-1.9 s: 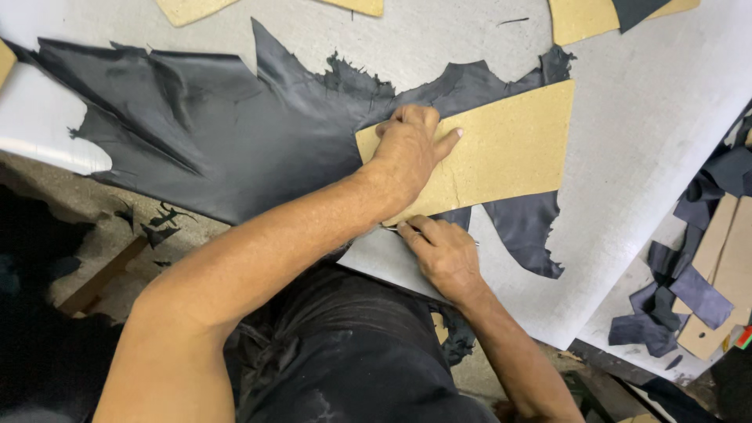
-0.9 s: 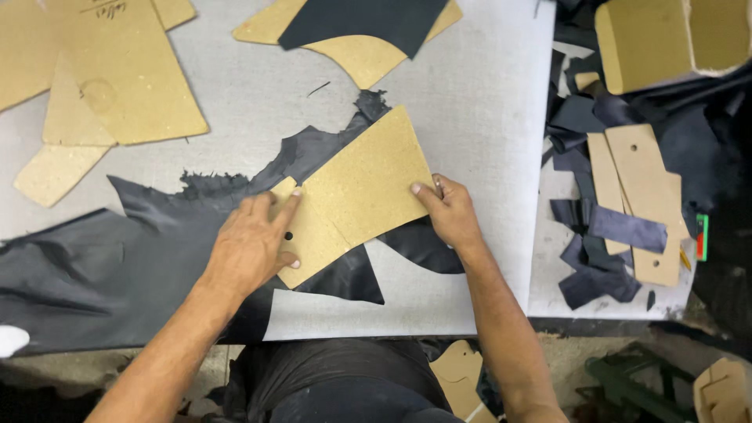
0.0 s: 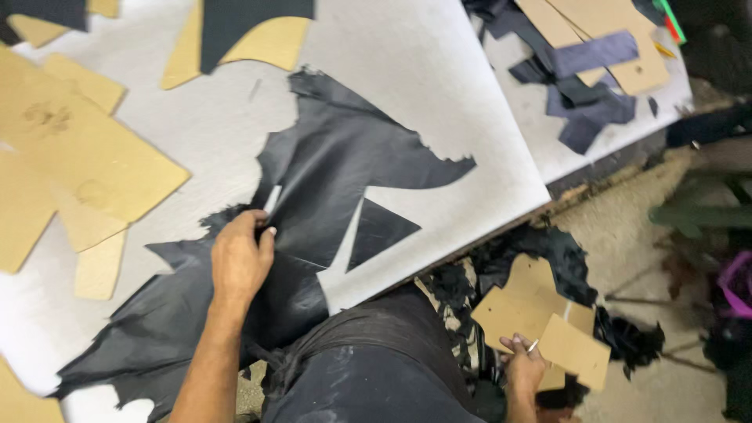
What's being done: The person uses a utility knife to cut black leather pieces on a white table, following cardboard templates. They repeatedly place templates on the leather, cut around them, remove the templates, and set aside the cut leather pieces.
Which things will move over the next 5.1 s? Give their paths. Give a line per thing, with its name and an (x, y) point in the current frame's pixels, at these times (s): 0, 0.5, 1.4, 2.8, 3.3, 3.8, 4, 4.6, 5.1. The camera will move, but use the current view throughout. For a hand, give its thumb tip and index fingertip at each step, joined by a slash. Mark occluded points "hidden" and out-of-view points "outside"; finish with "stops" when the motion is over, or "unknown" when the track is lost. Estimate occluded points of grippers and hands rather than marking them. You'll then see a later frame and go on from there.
silver utility knife: (531, 347) (389, 110) (326, 161) (399, 139) (446, 261) (442, 244) (402, 178) (319, 239) (371, 261)
large black leather hide: (200, 317) (196, 306) (182, 320) (176, 328) stops
glossy black notched leather piece: (323, 182) (319, 179) (307, 229) (312, 231) (312, 231) (312, 231) (312, 231) (312, 231) hidden
matte dark notched leather piece: hidden hidden hidden outside (137, 75) (329, 226) (322, 219) (298, 243) (320, 217)
left hand: (268, 228)/(259, 216) (273, 222)/(263, 211) (267, 260)/(237, 248) (195, 55)/(188, 20) (175, 27)/outside (370, 272)/(358, 222) (350, 263)/(354, 215) (343, 267)/(322, 276) (319, 257)/(306, 230)
right hand: (517, 327)/(515, 325) (375, 115)/(386, 98) (323, 173)/(323, 155) (385, 140)/(386, 129) (432, 255)/(438, 246) (429, 240)/(430, 229) (394, 180)/(396, 168) (335, 229)/(308, 224) (383, 263)/(355, 244)

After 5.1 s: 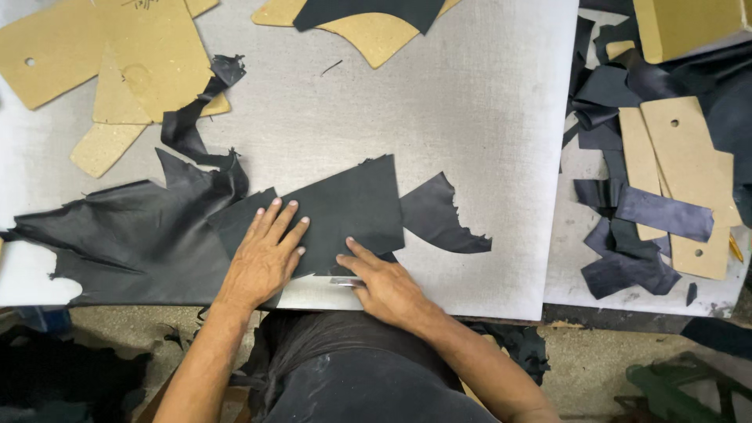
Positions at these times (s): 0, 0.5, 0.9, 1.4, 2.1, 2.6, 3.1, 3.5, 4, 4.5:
silver utility knife: (347, 282) (415, 170) (395, 180) (415, 193) (388, 203) (659, 26) (598, 82) (449, 264) (408, 363) (222, 140)
large black leather hide: (141, 241) (141, 241) (141, 241) (141, 241) (141, 241) (141, 241) (141, 241) (141, 241) (172, 241) (207, 236)
glossy black notched leather piece: hidden hidden hidden hidden (344, 220) (521, 28) hidden hidden hidden hidden
matte dark notched leather piece: (323, 217) (311, 223) (303, 224) (306, 221) (334, 217) (524, 11) hidden hidden hidden hidden
jagged black leather scrap: (439, 219) (439, 219) (439, 219) (439, 219) (439, 219) (439, 219) (439, 219) (429, 218) (373, 335) hidden
left hand: (303, 249)/(306, 219) (360, 221)/(357, 190) (383, 203)/(383, 169) (374, 187)/(372, 160) (377, 195)/(373, 182) (381, 42)/(383, 25) (402, 48)/(396, 52) (363, 264)/(351, 244) (277, 292)/(283, 267) (136, 218)/(114, 204)
right hand: (356, 290)/(341, 258) (419, 186)/(421, 161) (400, 188)/(398, 165) (421, 209)/(420, 190) (385, 211)/(391, 192) (622, 14)/(642, 11) (573, 87)/(575, 90) (447, 262)/(458, 264) (406, 374)/(414, 364) (218, 155)/(230, 128)

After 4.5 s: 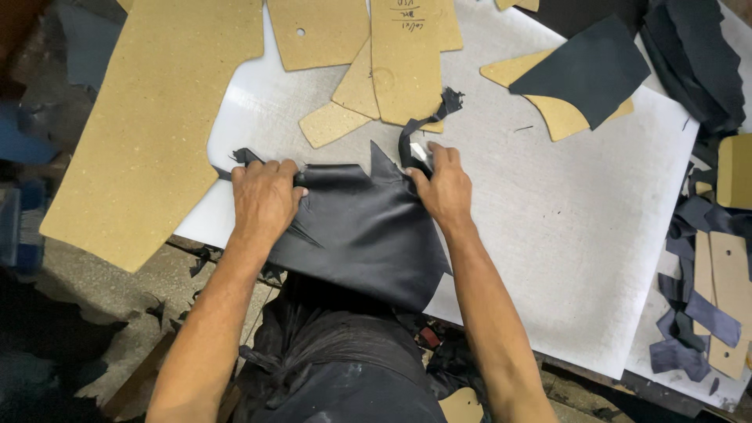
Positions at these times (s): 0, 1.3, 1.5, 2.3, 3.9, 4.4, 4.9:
silver utility knife: (419, 154) (590, 341) (540, 365) (484, 328) hidden hidden (630, 260)
large black leather hide: (358, 229) (487, 193) (487, 190) (476, 214) (485, 215) stops
left hand: (304, 191)/(291, 173) (391, 204)/(372, 192) (391, 198)/(379, 203) (361, 222)/(351, 219) (421, 180)/(440, 161) (419, 180)/(441, 164) (436, 189)/(443, 166)
right hand: (412, 165)/(431, 147) (567, 340)/(565, 351) (532, 373)/(530, 371) (488, 333)/(484, 322) unknown

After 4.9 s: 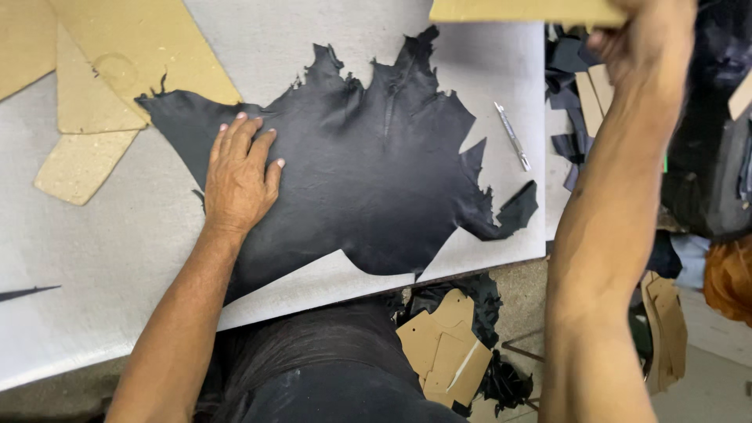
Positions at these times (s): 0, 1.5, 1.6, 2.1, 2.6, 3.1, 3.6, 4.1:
curved cardboard template marked USA: hidden (529, 103) (521, 107) (386, 197) (348, 167) (337, 229) (352, 212) (354, 216)
left hand: (280, 161)/(272, 131) (279, 244)/(220, 208) (279, 243)/(221, 206) (285, 242)/(256, 212) (246, 229)/(239, 212) (232, 240)/(230, 226) (242, 241)/(242, 230) (245, 251)/(251, 242)

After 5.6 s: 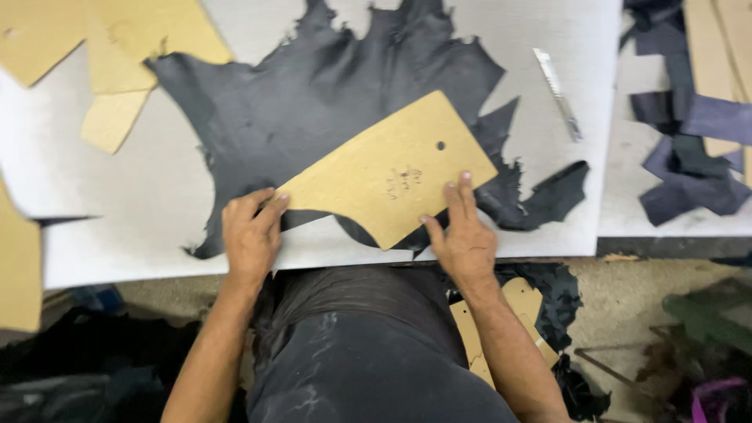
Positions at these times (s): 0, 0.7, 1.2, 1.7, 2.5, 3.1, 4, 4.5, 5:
silver utility knife: (558, 95) (558, 95) (558, 95) (558, 95) (558, 95) (386, 118) (390, 121) (468, 97) (489, 150)
curved cardboard template marked USA: (399, 170) (395, 170) (392, 168) (388, 171) (390, 169) (380, 173) (380, 183) (382, 174) (379, 177)
left hand: (278, 210)/(284, 198) (282, 206)/(285, 194) (280, 208)/(283, 196) (276, 209)/(279, 199) (285, 211)/(277, 195) (390, 215)/(327, 181) (391, 224)/(323, 182) (453, 189)/(421, 129) (461, 179)/(439, 116)
right hand: (425, 220)/(450, 187) (428, 215)/(453, 181) (423, 217)/(449, 181) (417, 222)/(444, 184) (496, 157)/(514, 133) (407, 117)/(392, 107) (399, 142)/(366, 133) (491, 106)/(476, 83) (500, 175)/(488, 145)

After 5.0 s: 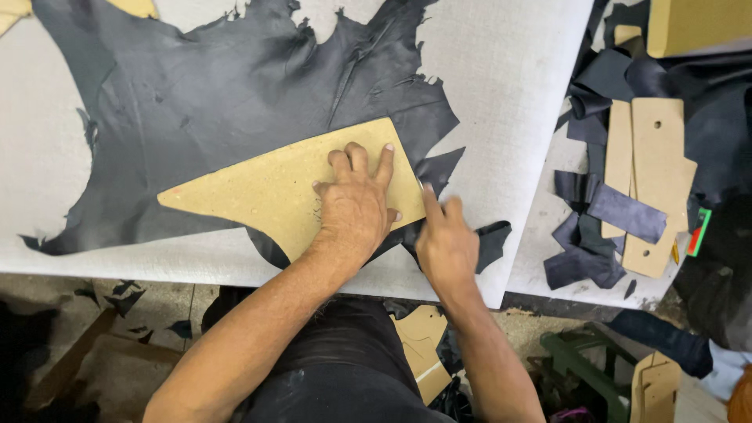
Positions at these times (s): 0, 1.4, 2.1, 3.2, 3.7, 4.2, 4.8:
silver utility knife: (427, 193) (202, 224) (316, 291) (463, 207) (471, 320) (448, 333) (422, 349)
curved cardboard template marked USA: (311, 194) (340, 195) (340, 195) (323, 189) (396, 279) (454, 404) hidden
left hand: (395, 215)/(386, 147) (265, 169)/(308, 164) (235, 187)/(295, 158) (306, 250)/(268, 164) (361, 315)/(373, 237) (347, 320)/(381, 298) outside
right hand: (432, 218)/(427, 187) (214, 242)/(206, 214) (325, 312)/(323, 287) (482, 224)/(467, 206) (454, 330)/(474, 313) (436, 417)/(434, 411) (413, 322)/(415, 320)

